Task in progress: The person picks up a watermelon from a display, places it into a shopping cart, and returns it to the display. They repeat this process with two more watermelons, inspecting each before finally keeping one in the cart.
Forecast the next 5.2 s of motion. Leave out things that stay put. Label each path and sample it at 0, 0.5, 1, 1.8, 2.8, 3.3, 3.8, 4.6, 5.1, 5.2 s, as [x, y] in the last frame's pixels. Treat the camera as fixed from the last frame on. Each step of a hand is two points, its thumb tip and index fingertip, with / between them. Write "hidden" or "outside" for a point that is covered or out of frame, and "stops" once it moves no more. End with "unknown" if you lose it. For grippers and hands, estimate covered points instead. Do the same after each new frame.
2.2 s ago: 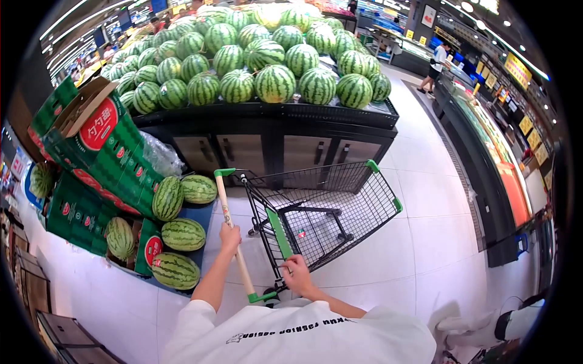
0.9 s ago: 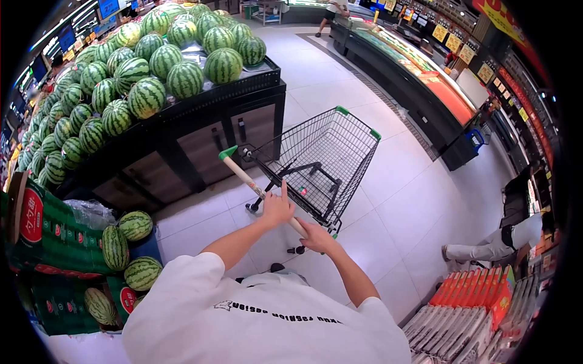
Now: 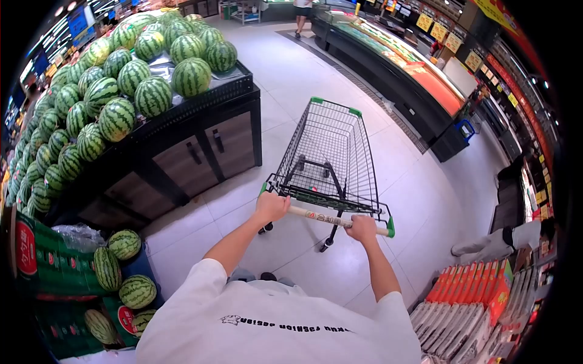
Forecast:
wire shopping cart with green trim: [326, 164] [319, 133] [311, 105] [313, 74] [293, 56] [296, 49] [302, 50] [290, 56] [286, 53] [285, 52]
left hand: [288, 199]/[277, 208] [302, 168]/[293, 178] [310, 141]/[304, 153] [304, 100]/[298, 108] [299, 73]/[298, 82] [315, 65]/[312, 70] [334, 63]/[332, 61] [269, 70]/[266, 65] [269, 61]/[266, 60] [269, 60]/[266, 61]
right hand: [346, 227]/[354, 225] [359, 186]/[364, 185] [364, 154]/[363, 155] [347, 107]/[347, 107] [334, 78]/[333, 79] [337, 66]/[335, 67] [344, 59]/[338, 56] [349, 64]/[351, 61] [344, 58]/[346, 54] [341, 54]/[343, 50]

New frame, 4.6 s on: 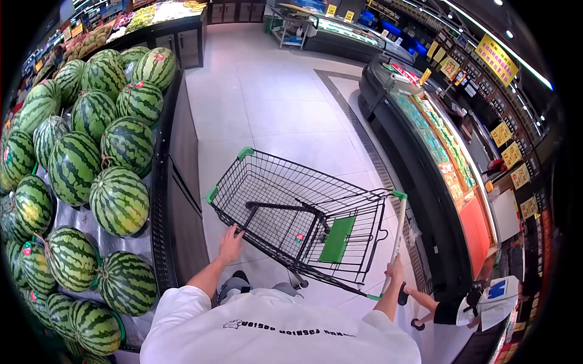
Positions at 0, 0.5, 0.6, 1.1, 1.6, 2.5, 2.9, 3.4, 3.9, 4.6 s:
wire shopping cart with green trim: [296, 218] [293, 204] [292, 202] [285, 186] [277, 184] [266, 192] [265, 193] [260, 190] stops
left hand: [243, 246]/[241, 230] [250, 221]/[246, 213] [251, 217]/[247, 213] [255, 216]/[252, 216] [246, 216]/[243, 216] [234, 222]/[231, 223] [234, 227]/[231, 229] [229, 236]/[223, 231] [148, 290]/[146, 287] [108, 313]/[111, 301]
right hand: [390, 266]/[398, 253] [392, 234]/[399, 222] [391, 224]/[399, 210] [382, 184]/[388, 170] [373, 175]/[379, 164] [364, 171]/[370, 164] [364, 170]/[370, 162] [324, 142]/[323, 134] [239, 197]/[236, 197] [118, 250]/[118, 252]

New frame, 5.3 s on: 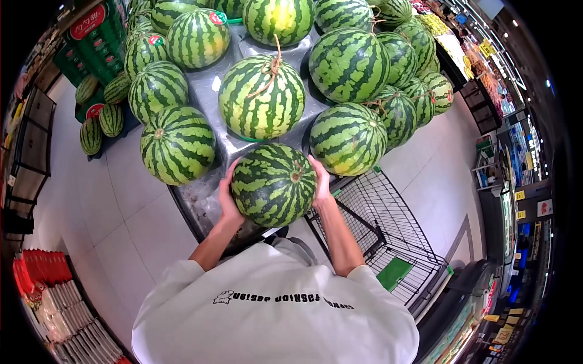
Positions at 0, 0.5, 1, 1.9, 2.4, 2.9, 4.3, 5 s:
wire shopping cart with green trim: [383, 235] [383, 235] [383, 235] [383, 235] [383, 235] [383, 235] [380, 252] [378, 271]
round dark striped watermelon: [273, 185] [311, 209] [366, 243] [374, 247] [370, 242] stops
left hand: [227, 173]/[241, 158] [268, 178]/[292, 164] [365, 210]/[376, 219] [392, 232]/[388, 237] [385, 224]/[382, 229] [384, 226]/[375, 230] [331, 243]/[339, 229] [319, 265]/[328, 242]
right hand: [312, 155]/[291, 156] [373, 201]/[356, 174] [413, 252]/[405, 233] [393, 260]/[389, 252] [385, 255]/[383, 248] [378, 259]/[372, 254] [368, 294]/[367, 294] [363, 306]/[363, 306]

